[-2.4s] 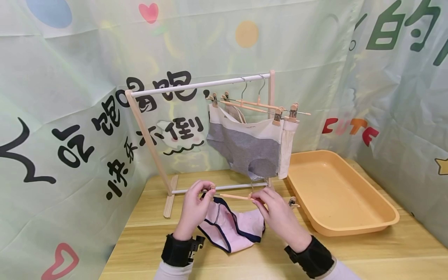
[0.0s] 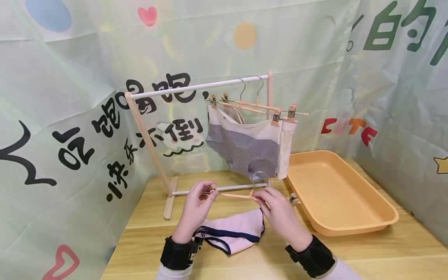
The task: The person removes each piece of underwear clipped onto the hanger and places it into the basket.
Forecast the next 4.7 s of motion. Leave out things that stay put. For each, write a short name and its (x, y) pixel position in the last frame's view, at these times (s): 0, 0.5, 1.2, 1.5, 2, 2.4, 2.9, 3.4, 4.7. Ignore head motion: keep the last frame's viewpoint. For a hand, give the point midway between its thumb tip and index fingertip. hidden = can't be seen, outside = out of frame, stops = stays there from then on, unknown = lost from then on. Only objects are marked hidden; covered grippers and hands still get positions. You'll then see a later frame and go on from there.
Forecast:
wooden clip hanger: (251, 197) (251, 197) (251, 196) (251, 196) (252, 196) (251, 196) (252, 196) (251, 195) (235, 185)
left hand: (220, 189) (220, 189) (220, 189) (221, 190) (221, 191) (221, 191) (222, 193) (221, 192) (203, 184)

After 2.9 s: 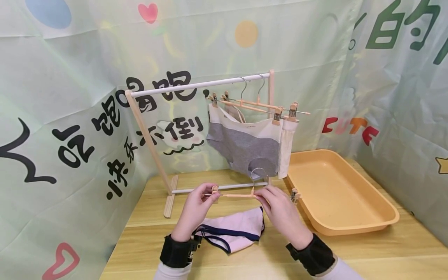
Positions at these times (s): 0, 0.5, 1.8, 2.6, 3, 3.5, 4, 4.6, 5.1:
wooden clip hanger: (252, 195) (252, 195) (235, 184) (220, 176) (213, 172) (206, 167) (203, 164) (199, 163) (197, 163)
left hand: (222, 192) (222, 191) (203, 183) (186, 179) (181, 178) (174, 176) (170, 175) (166, 175) (166, 175)
right hand: (259, 197) (259, 198) (252, 203) (252, 208) (251, 209) (249, 211) (248, 212) (245, 216) (240, 221)

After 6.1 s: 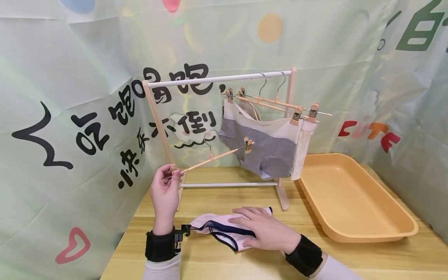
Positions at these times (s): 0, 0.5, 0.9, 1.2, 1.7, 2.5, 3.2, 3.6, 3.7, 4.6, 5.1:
pink underwear with navy trim: (233, 229) (233, 229) (233, 229) (233, 229) (233, 229) (234, 231) (246, 214) (259, 197) (262, 195) (304, 171) (323, 165)
right hand: (240, 235) (237, 238) (238, 239) (238, 240) (241, 237) (254, 230) (264, 207) (279, 193) (284, 190) (335, 169) (357, 164)

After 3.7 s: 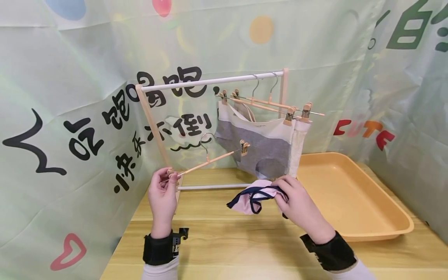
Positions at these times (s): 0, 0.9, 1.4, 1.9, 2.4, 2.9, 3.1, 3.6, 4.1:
wooden clip hanger: (208, 162) (206, 162) (204, 161) (201, 159) stops
pink underwear with navy trim: (258, 196) (299, 171) (317, 165) (332, 163) (340, 169) (338, 180) (337, 186) (335, 192) (331, 193)
left hand: (176, 172) (174, 172) (173, 171) (169, 171) stops
right hand: (279, 190) (328, 168) (350, 163) (369, 162) (374, 166) (364, 174) (360, 177) (354, 185) (347, 188)

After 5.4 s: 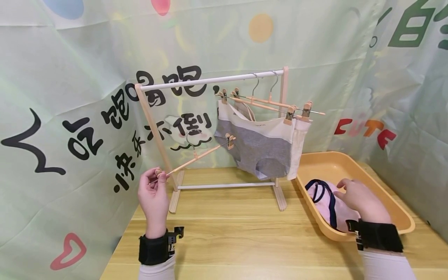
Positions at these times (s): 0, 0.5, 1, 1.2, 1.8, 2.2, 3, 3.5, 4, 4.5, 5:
wooden clip hanger: (196, 158) (193, 158) (187, 158) (186, 158) (185, 158) (185, 158) (183, 157) (179, 150) (175, 141) (172, 128) (167, 117)
left hand: (164, 171) (162, 172) (159, 173) (158, 173) (159, 174) (160, 174) (160, 173) (156, 165) (150, 154) (143, 140) (137, 128)
right hand: (341, 193) (335, 192) (334, 193) (333, 194) (332, 194) (330, 194) (316, 182) (305, 189) (302, 193) stops

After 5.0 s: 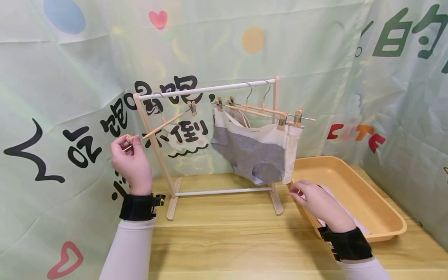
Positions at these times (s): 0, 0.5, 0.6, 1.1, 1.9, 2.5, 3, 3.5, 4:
left hand: (136, 135) (131, 128) (132, 127) (133, 124) (137, 126) (140, 128) (142, 130) (140, 129) (151, 132)

